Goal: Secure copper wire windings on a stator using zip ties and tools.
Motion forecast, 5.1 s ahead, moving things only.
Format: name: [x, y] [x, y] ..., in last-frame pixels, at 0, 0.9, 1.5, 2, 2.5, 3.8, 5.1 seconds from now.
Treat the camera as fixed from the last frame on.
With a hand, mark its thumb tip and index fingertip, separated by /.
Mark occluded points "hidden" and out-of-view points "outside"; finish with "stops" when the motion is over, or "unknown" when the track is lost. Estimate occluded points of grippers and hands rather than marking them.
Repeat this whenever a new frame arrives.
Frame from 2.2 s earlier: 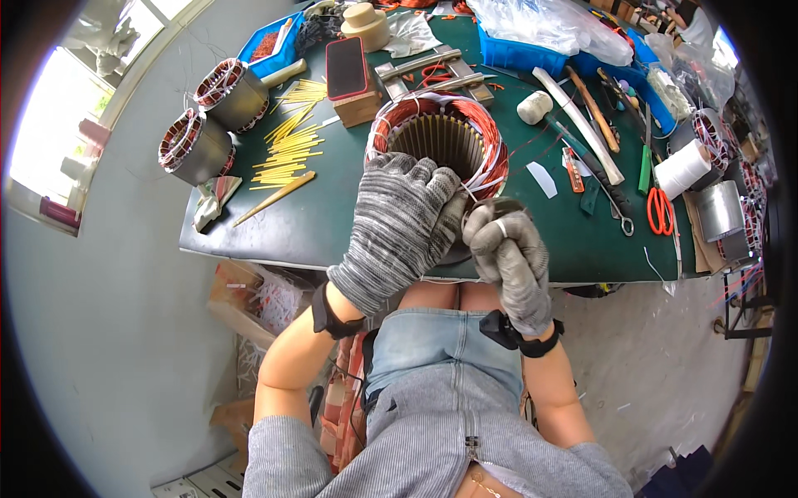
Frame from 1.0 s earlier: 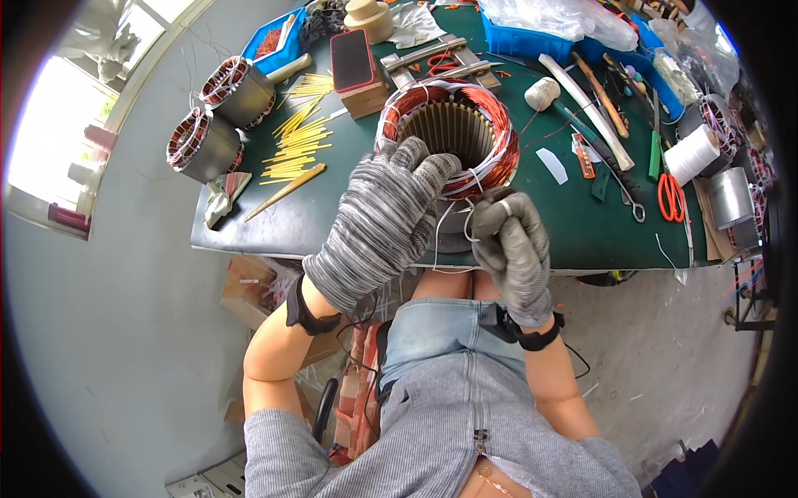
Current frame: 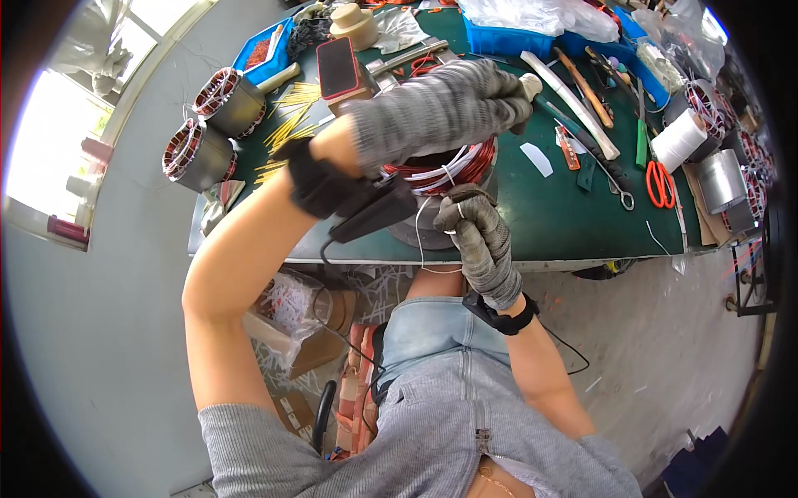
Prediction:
large stator with copper windings: [439, 156] [426, 143] [429, 142] [430, 139] [468, 156] [441, 149] [431, 138]
white lacing cord: [454, 214] [467, 211] [467, 232] [460, 205] [441, 226] [446, 232] [440, 220]
left hand: [488, 125]/[515, 110] [432, 211]/[442, 174] [441, 218]/[448, 204] [435, 196]/[442, 169] [465, 155]/[493, 110] [440, 189]/[439, 170] [434, 195]/[420, 110]
right hand: [456, 224]/[442, 225] [470, 221]/[453, 226] [462, 247]/[448, 245] [501, 197]/[486, 209] [446, 235]/[436, 229] [484, 268]/[476, 241] [471, 166]/[469, 128]

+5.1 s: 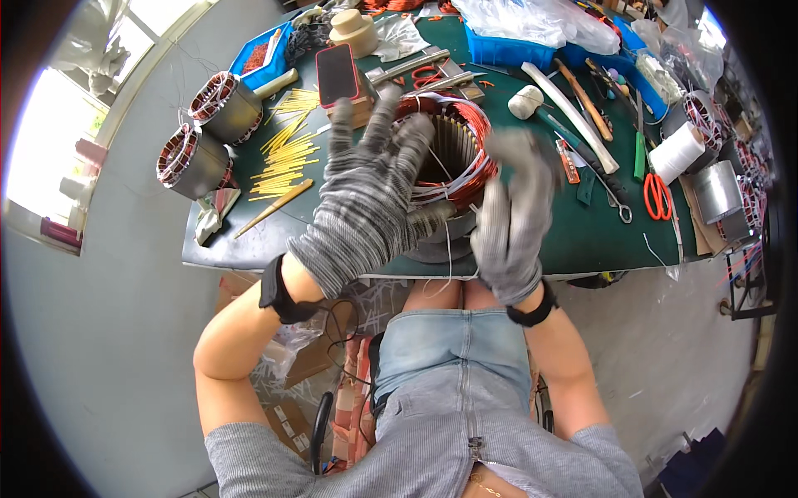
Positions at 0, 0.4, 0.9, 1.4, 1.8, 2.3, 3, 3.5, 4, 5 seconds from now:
white lacing cord: [449, 237] [487, 232] [545, 274] [471, 255] [464, 280] [502, 258] [481, 281] [455, 260] [480, 263] [479, 263]
left hand: [441, 209]/[429, 123] [446, 207]/[452, 161] [441, 217]/[456, 174] [450, 209]/[458, 167] [453, 213]/[452, 175] [450, 208]/[448, 178] [428, 209]/[434, 173] [453, 210]/[445, 112] [438, 210]/[447, 177] [450, 210]/[451, 179]
right hand: [481, 182]/[482, 146] [524, 214]/[512, 197] [657, 407]/[658, 401] [499, 201]/[501, 201] [504, 161]/[477, 158] [538, 295]/[529, 274] [515, 257]/[520, 242] [491, 172]/[483, 136] [529, 238]/[520, 201] [538, 206]/[504, 206]

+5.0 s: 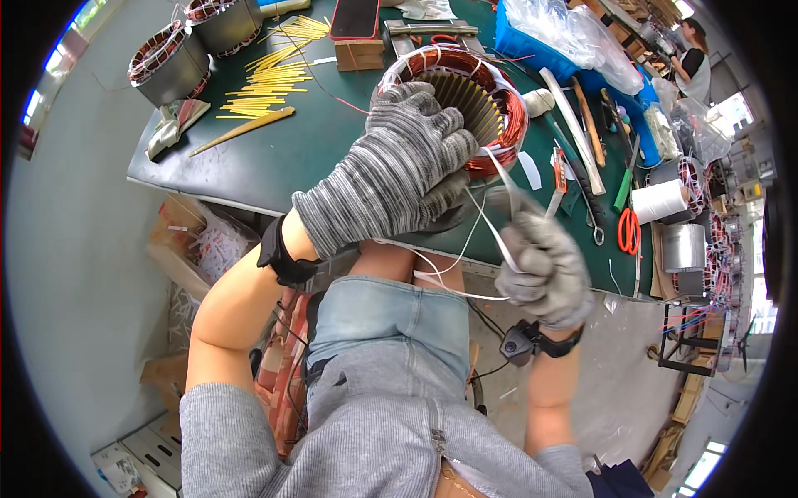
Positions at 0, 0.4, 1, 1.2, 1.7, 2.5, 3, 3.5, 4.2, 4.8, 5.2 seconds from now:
large stator with copper windings: [451, 117] [450, 111] [449, 111] [459, 117] [456, 118] [454, 111] [453, 114] [468, 119] [447, 111] [463, 112] [452, 116]
white lacing cord: [496, 237] [516, 209] [461, 242] [471, 268] [487, 256] [494, 218] [460, 218] [476, 267] [501, 218] [459, 227] [455, 266]
left hand: [452, 174]/[462, 142] [466, 173]/[469, 129] [470, 167]/[470, 141] [446, 163]/[453, 140] [423, 160]/[445, 130] [432, 171]/[456, 86] [443, 171]/[461, 137] [449, 175]/[479, 148] [447, 181]/[468, 158] [471, 188]/[480, 123] [429, 168]/[441, 139]
right hand: [551, 195]/[519, 185] [546, 167]/[524, 152] [508, 238]/[492, 221] [533, 360]/[533, 355] [504, 262]/[509, 241] [482, 153]/[505, 119] [507, 213]/[506, 189] [565, 392]/[567, 388] [527, 226]/[498, 213] [464, 227]/[452, 212] [540, 369]/[541, 361]

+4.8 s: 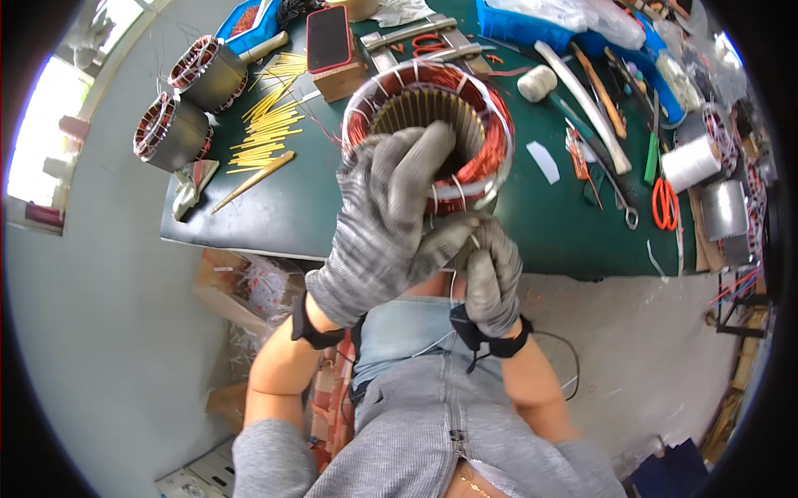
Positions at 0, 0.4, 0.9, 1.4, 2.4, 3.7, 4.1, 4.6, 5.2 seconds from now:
large stator with copper windings: [428, 137] [422, 142] [414, 139] [417, 139] [423, 135] [420, 137] [410, 140] [422, 138] [417, 143]
white lacing cord: [464, 249] [494, 268] [515, 262] [462, 279] [462, 279] [448, 262] [460, 271] [469, 232] [495, 265]
left hand: [457, 215]/[445, 147] [413, 201]/[416, 170] [400, 200]/[411, 167] [418, 207]/[423, 171] [412, 195]/[411, 95] [424, 199]/[433, 157] [448, 212]/[438, 167] [446, 195]/[445, 164] [418, 197]/[416, 167]
right hand: [461, 253]/[449, 239] [590, 363]/[591, 355] [489, 90]/[481, 31] [459, 192]/[458, 145] [486, 170]/[488, 133] [472, 208]/[486, 191] [484, 227]/[456, 207] [464, 238]/[452, 236] [579, 337]/[587, 317]

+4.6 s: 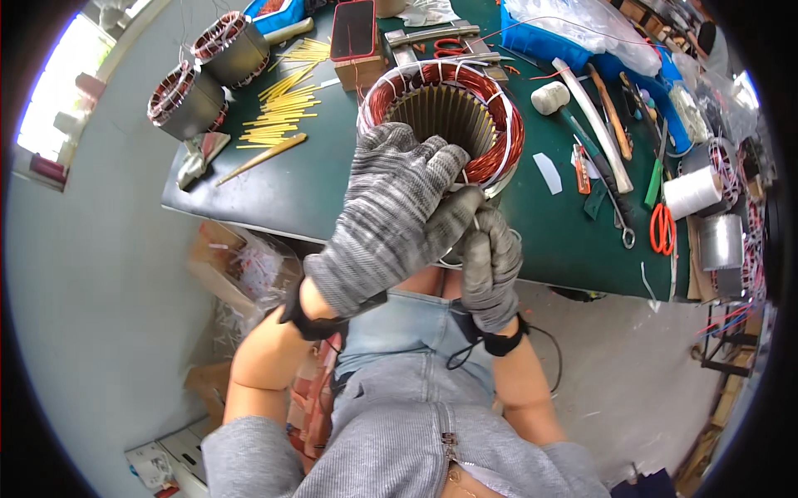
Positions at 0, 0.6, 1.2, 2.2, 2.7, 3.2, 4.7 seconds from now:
white lacing cord: [474, 227] [492, 270] [469, 352] [455, 247] [545, 238] [514, 255] [500, 235]
left hand: [457, 186]/[459, 156] [429, 186]/[431, 156] [435, 193]/[438, 160] [446, 192]/[431, 72] [431, 189]/[450, 155] [441, 193]/[452, 163] [428, 215]/[427, 168]
right hand: [468, 231]/[457, 229] [566, 351]/[576, 332] [566, 432]/[571, 427] [518, 147]/[505, 115] [600, 288]/[603, 256] [586, 262]/[590, 252] [492, 329]/[496, 301]

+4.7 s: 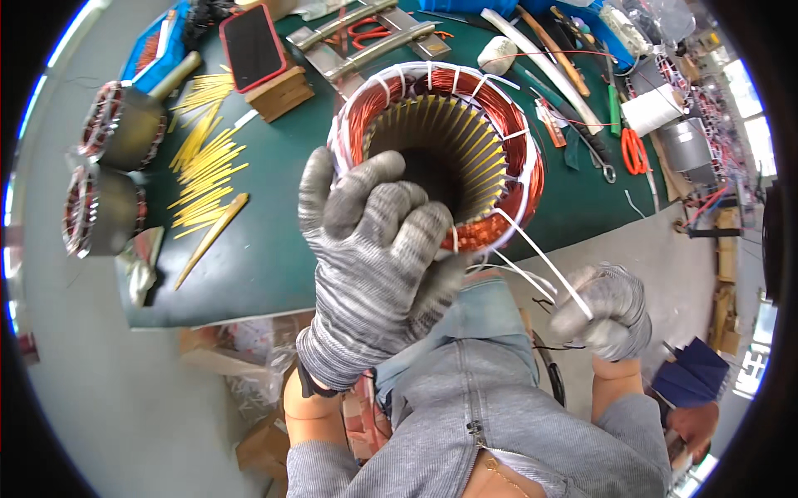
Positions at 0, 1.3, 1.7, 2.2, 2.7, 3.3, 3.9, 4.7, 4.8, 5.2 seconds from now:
large stator with copper windings: [436, 162] [456, 163] [454, 165] [462, 170] [462, 170] [448, 168] [448, 172] [447, 170] stops
white lacing cord: [542, 259] [453, 242] [497, 270] [515, 304] [515, 304] [505, 238] [512, 231] [505, 246] [502, 231] [547, 320]
left hand: [455, 259]/[441, 211] [443, 222]/[445, 202] [449, 224]/[449, 191] [440, 213]/[467, 112] [461, 207]/[471, 114] [471, 220]/[467, 195] [454, 219]/[459, 196] [465, 216]/[472, 192] [460, 218]/[468, 192] [457, 227]/[460, 182]
right hand: [573, 358]/[557, 322] [552, 313]/[547, 303] [548, 285]/[549, 256] [545, 198]/[568, 147] [624, 163]/[610, 101] [537, 237]/[536, 192] [560, 261]/[557, 210] [544, 208]/[552, 191] [521, 214]/[527, 201] [607, 257]/[579, 250]

